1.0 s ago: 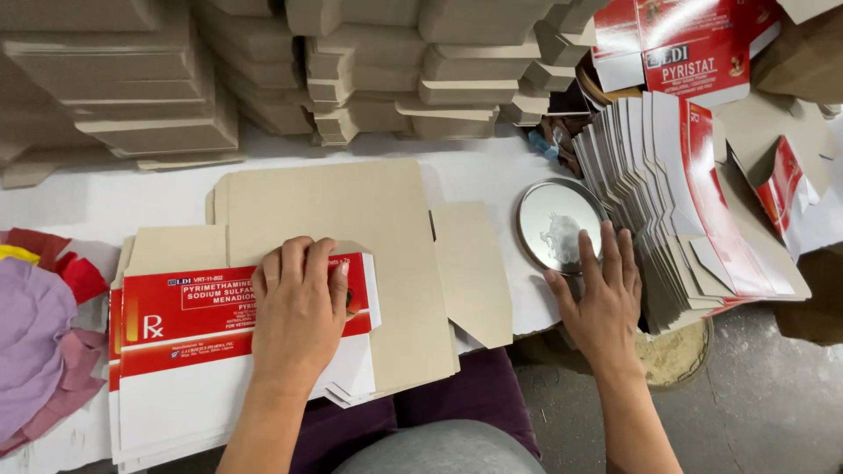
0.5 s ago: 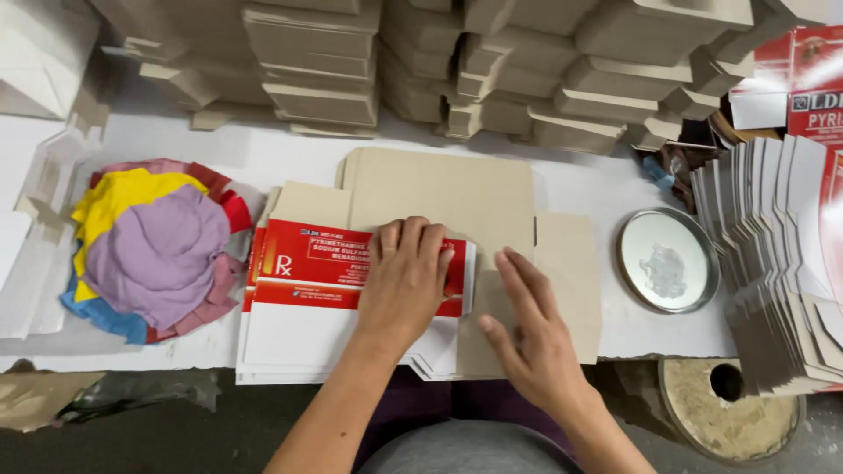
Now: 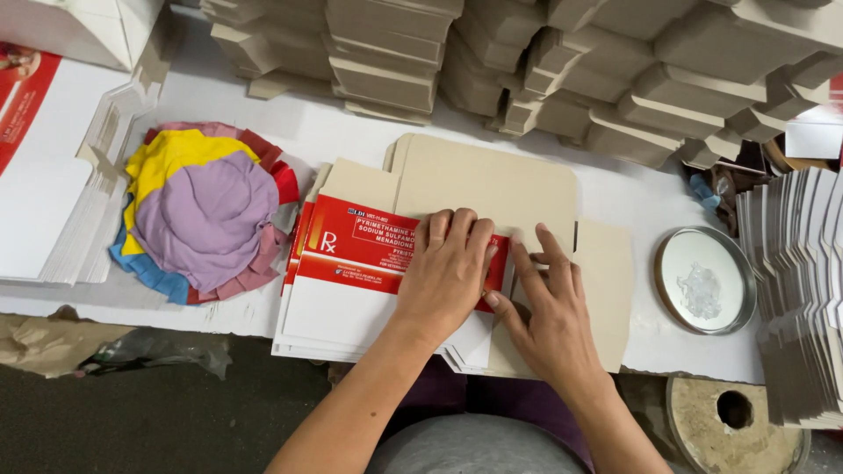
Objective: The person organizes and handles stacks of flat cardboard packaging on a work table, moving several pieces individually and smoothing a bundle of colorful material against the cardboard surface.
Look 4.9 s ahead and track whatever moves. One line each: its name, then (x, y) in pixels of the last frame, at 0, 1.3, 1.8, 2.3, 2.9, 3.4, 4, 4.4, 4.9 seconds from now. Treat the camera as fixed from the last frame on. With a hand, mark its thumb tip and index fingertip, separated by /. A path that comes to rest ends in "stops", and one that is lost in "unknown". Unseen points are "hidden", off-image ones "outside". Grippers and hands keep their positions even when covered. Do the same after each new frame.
bundle of colorful cloth: (202, 213) (202, 213) (202, 213) (202, 213) (202, 213) (202, 213) (208, 219) (447, 286) (442, 311)
left hand: (494, 247)/(483, 229) (480, 247)/(479, 230) (484, 248)/(480, 228) (485, 250)/(479, 230) (489, 251)/(477, 232) (493, 250)/(476, 234) (244, 199)/(230, 168) (511, 302)/(497, 239) (505, 328)/(497, 283)
right hand: (486, 296)/(515, 241) (595, 318)/(652, 272) (514, 294)/(549, 231) (483, 309)/(540, 230) (466, 345)/(536, 236) (468, 342)/(540, 236) (522, 301)/(537, 245) (524, 304)/(553, 245) (523, 308)/(562, 240)

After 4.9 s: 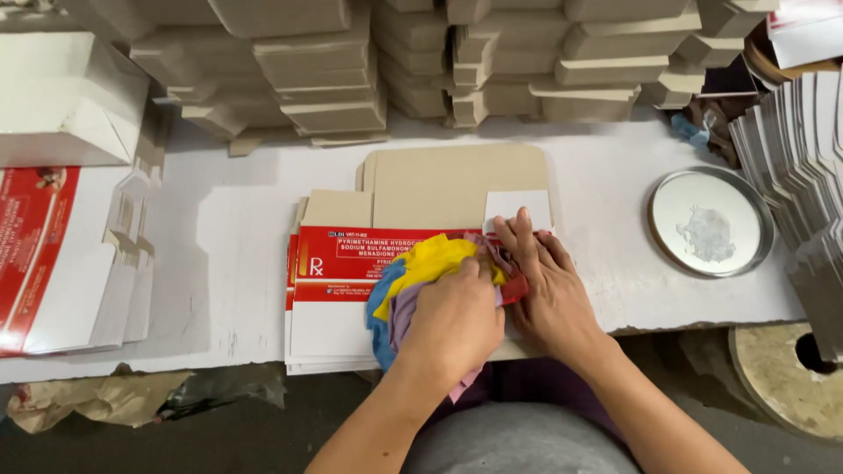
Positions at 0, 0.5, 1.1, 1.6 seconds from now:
bundle of colorful cloth: (439, 303) (272, 341) (433, 310) (435, 285)
left hand: (498, 307)/(483, 266) (257, 336)/(281, 296) (489, 333)/(473, 273) (483, 258)/(476, 227)

